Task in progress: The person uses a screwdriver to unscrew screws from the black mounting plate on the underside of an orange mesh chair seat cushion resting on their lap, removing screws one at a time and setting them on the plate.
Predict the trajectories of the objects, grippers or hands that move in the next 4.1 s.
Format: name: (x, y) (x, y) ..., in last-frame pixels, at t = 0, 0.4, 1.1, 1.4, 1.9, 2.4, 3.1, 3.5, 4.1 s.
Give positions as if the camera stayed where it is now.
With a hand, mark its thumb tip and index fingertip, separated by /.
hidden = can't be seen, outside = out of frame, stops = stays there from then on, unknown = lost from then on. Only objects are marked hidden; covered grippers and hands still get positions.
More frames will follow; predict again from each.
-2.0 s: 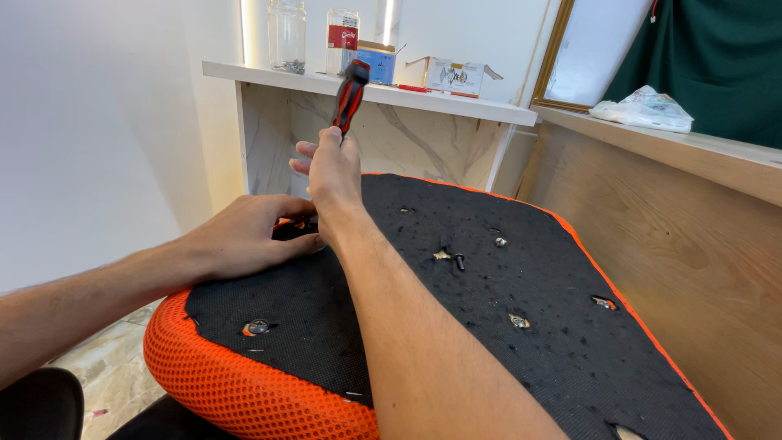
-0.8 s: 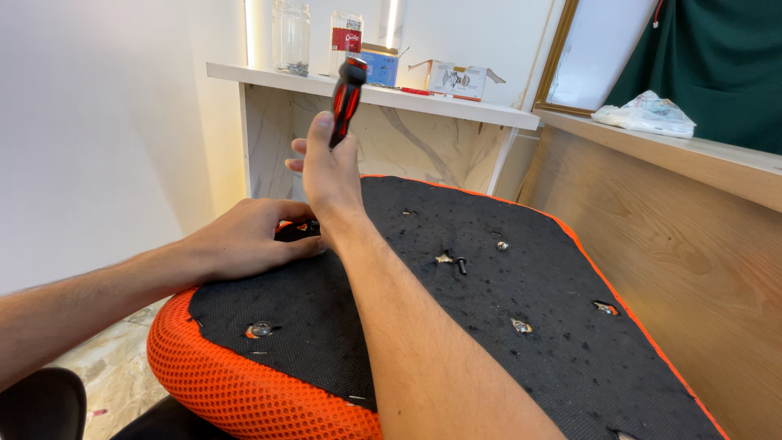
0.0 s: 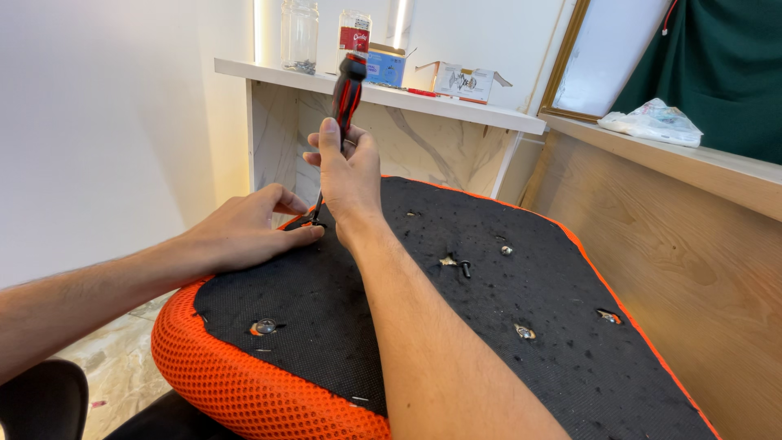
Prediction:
red and black screwdriver: (343, 112) (350, 117) (368, 124) (366, 125) (339, 117) (354, 126) (379, 129) (364, 120) (337, 111)
left hand: (314, 234)/(295, 213) (314, 234)/(302, 213) (314, 234)/(309, 224) (314, 231)/(312, 221) (318, 233)/(317, 223) stops
right hand: (333, 118)/(332, 126) (341, 111)/(334, 121) (373, 119)/(352, 135) (354, 116)/(350, 126) (328, 108)/(330, 122) (336, 126)/(331, 134) (359, 127)/(360, 143) (350, 122)/(347, 127) (322, 117)/(326, 124)

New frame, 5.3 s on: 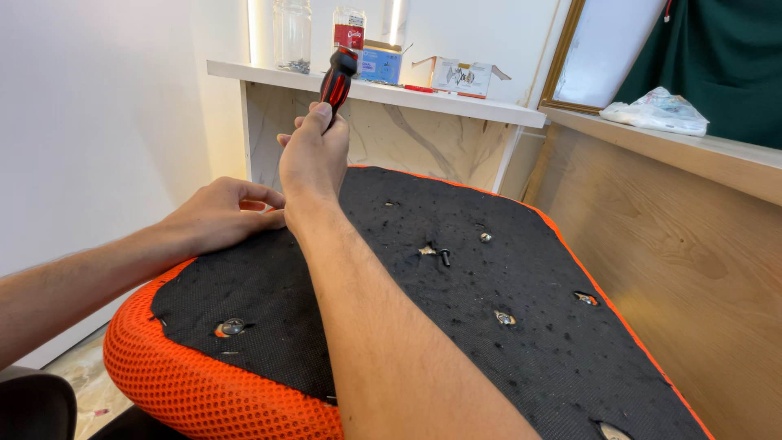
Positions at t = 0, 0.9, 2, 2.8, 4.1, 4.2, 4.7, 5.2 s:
red and black screwdriver: (331, 100) (347, 120) (318, 104) (315, 113) (313, 112) (314, 114) (321, 118) (327, 121)
left hand: (286, 216)/(284, 209) (285, 231)/(296, 223) (303, 206)/(303, 207) (304, 220)/(299, 206) (276, 226)/(295, 202) (277, 223)/(294, 204) stops
right hand: (326, 102)/(312, 106) (340, 130)/(333, 124) (316, 115)/(348, 41) (299, 119)/(332, 45) (297, 115)/(324, 44) (293, 118)/(325, 49) (298, 124)/(330, 54) (302, 123)/(334, 55)

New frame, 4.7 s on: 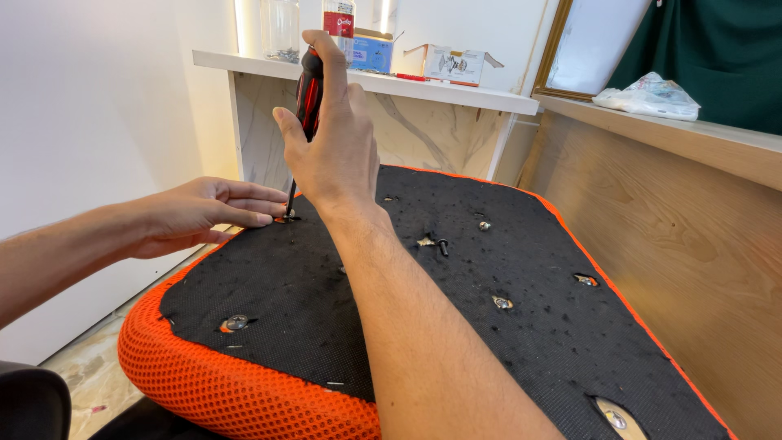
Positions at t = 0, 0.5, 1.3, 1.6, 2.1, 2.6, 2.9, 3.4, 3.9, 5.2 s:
red and black screwdriver: (307, 108) (312, 111) (315, 111) (317, 113) (318, 112) (321, 106) (311, 113) (320, 112) (327, 113) (317, 115)
left hand: (273, 215)/(281, 200) (272, 217)/(281, 203) (275, 213)/(283, 202) (278, 215)/(285, 201) (297, 221)/(286, 206) (293, 218)/(290, 202) (288, 221)/(290, 207) stops
right hand: (284, 114)/(312, 42) (287, 113)/(317, 42) (284, 106)/(316, 39) (285, 121)/(318, 47) (290, 104)/(332, 47) (311, 124)/(349, 55) (284, 116)/(323, 40) (306, 109)/(340, 43) (313, 118)/(346, 49) (289, 113)/(327, 46)

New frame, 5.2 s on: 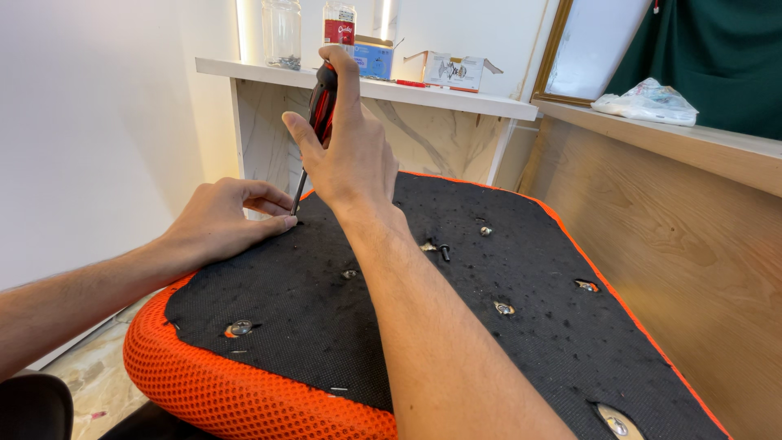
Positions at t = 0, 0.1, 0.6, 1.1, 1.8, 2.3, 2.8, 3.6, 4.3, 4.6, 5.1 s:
red and black screwdriver: (319, 117) (320, 112) (316, 115) (325, 123) (336, 125) (328, 129) (347, 118) (349, 127) (345, 129) (336, 134) (351, 127)
left hand: (287, 222)/(289, 208) (287, 223)/(289, 207) (289, 223)/(289, 207) (286, 224)/(290, 205) (284, 226)/(289, 207) (287, 228)/(288, 212) (273, 218)/(281, 209) (273, 219)/(283, 221) stops
right hand: (292, 115)/(330, 48) (310, 119)/(339, 50) (306, 127)/(326, 55) (304, 127)/(335, 65) (316, 128)/(350, 67) (302, 130)/(343, 72) (331, 107)/(363, 71) (339, 140)/(372, 74) (333, 134)/(370, 69) (316, 136)/(354, 70) (342, 136)/(385, 87)

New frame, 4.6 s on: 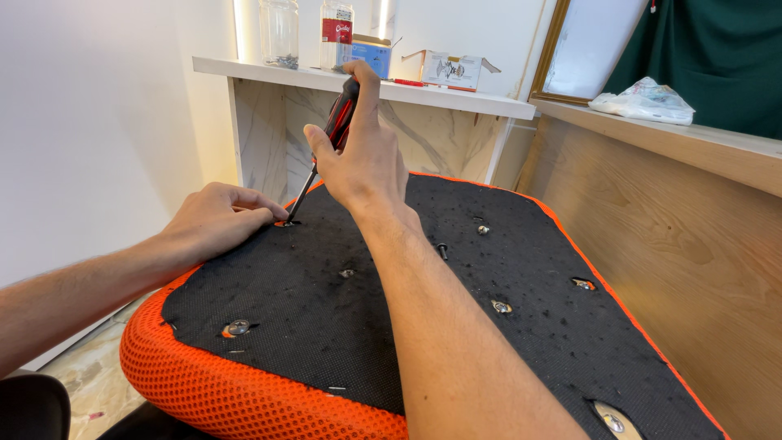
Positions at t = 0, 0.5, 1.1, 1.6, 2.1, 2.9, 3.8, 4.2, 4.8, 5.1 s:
red and black screwdriver: (336, 130) (352, 123) (394, 143) (531, 185) (526, 190) (534, 218) (539, 211) (545, 206) (565, 173) (542, 158)
black screw: (288, 219) (289, 217) (287, 214) hidden hidden hidden hidden hidden hidden (484, 222)
left hand: (266, 217)/(281, 218) (268, 217)/(281, 214) (283, 213)/(292, 212) (343, 224)/(321, 202) (494, 232)/(492, 213) (483, 230)/(476, 229) (487, 223)/(479, 224) (493, 212)/(485, 215) (488, 220)/(480, 218) (478, 225)/(479, 221)
right hand: (317, 132)/(355, 67) (342, 132)/(385, 84) (406, 130)/(463, 121) (541, 178)/(592, 189) (534, 183)/(583, 191) (547, 210)/(587, 229) (559, 205)/(582, 230) (565, 198)/(594, 221) (566, 179)/(615, 147) (535, 164)/(571, 119)

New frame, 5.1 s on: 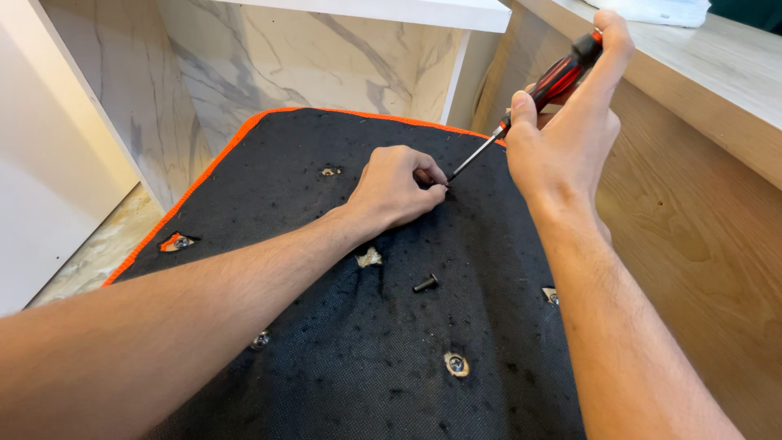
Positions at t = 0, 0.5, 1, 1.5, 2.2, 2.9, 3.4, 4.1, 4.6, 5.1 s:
red and black screwdriver: (540, 94) (509, 106) (497, 91) (489, 95) (486, 103) (522, 121) (522, 123) (511, 115) (487, 103) (475, 101)
black screw: (447, 183) (442, 192) (441, 194) (436, 193) (444, 200) stops
left hand: (439, 190)/(440, 181) (432, 198)/(436, 186) (432, 200)/(432, 190) (435, 204)/(430, 195) (435, 216)/(435, 202) (433, 216)/(434, 200) (433, 214)/(436, 199) (434, 214)/(436, 199) (431, 218)/(433, 202) (432, 220)/(431, 204)
right hand: (527, 101)/(601, 23) (492, 116)/(549, 40) (485, 109)/(524, 34) (466, 95)/(513, 17) (463, 110)/(505, 35) (503, 124)/(557, 56) (503, 126)/(570, 57) (497, 122)/(547, 50) (470, 101)/(513, 33) (460, 115)/(490, 38)

